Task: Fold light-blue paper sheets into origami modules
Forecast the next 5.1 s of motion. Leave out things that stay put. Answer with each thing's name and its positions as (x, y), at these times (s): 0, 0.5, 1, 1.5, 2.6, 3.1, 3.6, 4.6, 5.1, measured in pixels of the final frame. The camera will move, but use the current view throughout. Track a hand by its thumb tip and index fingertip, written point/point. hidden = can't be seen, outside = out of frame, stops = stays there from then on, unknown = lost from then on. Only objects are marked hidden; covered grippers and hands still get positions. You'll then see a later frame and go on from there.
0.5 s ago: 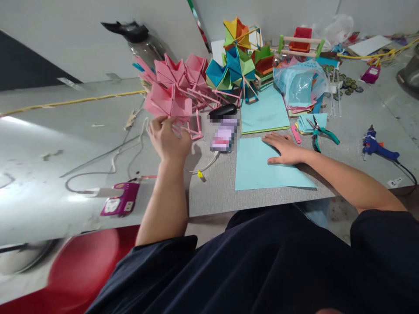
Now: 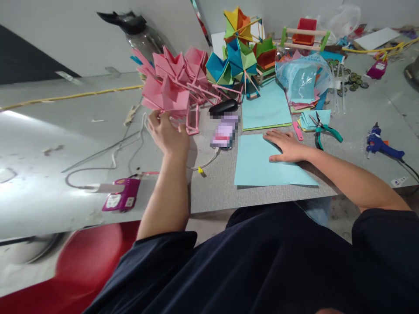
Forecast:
light-blue paper sheet: (267, 162) (278, 162) (276, 164) stops
left hand: (185, 128)/(174, 115) (190, 124)/(178, 113) (278, 188)/(277, 179) (259, 171)/(265, 161) (272, 170)/(270, 141) (269, 168)/(270, 146) (267, 168)/(272, 147) (272, 173)/(272, 146) (271, 173)/(272, 147)
right hand: (267, 160)/(260, 138) (272, 157)/(260, 138) (269, 164)/(257, 156) (271, 161)/(255, 142) (273, 163)/(261, 140) (270, 164)/(259, 141) (270, 164)/(258, 141) (266, 169)/(260, 135) (284, 182)/(276, 152)

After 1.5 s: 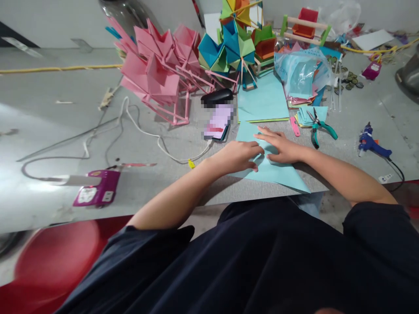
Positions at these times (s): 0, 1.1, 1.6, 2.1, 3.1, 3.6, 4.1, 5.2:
left hand: (254, 166)/(261, 156) (267, 165)/(267, 136) (265, 164)/(266, 141) (263, 163)/(268, 142) (267, 168)/(268, 141) (266, 168)/(268, 142) (268, 169)/(268, 141) (265, 165)/(273, 146)
right hand: (267, 156)/(251, 136) (268, 158)/(257, 135) (266, 159)/(255, 135) (265, 159)/(254, 135) (261, 164)/(256, 129) (279, 178)/(272, 147) (294, 189)/(291, 159) (306, 178)/(293, 170)

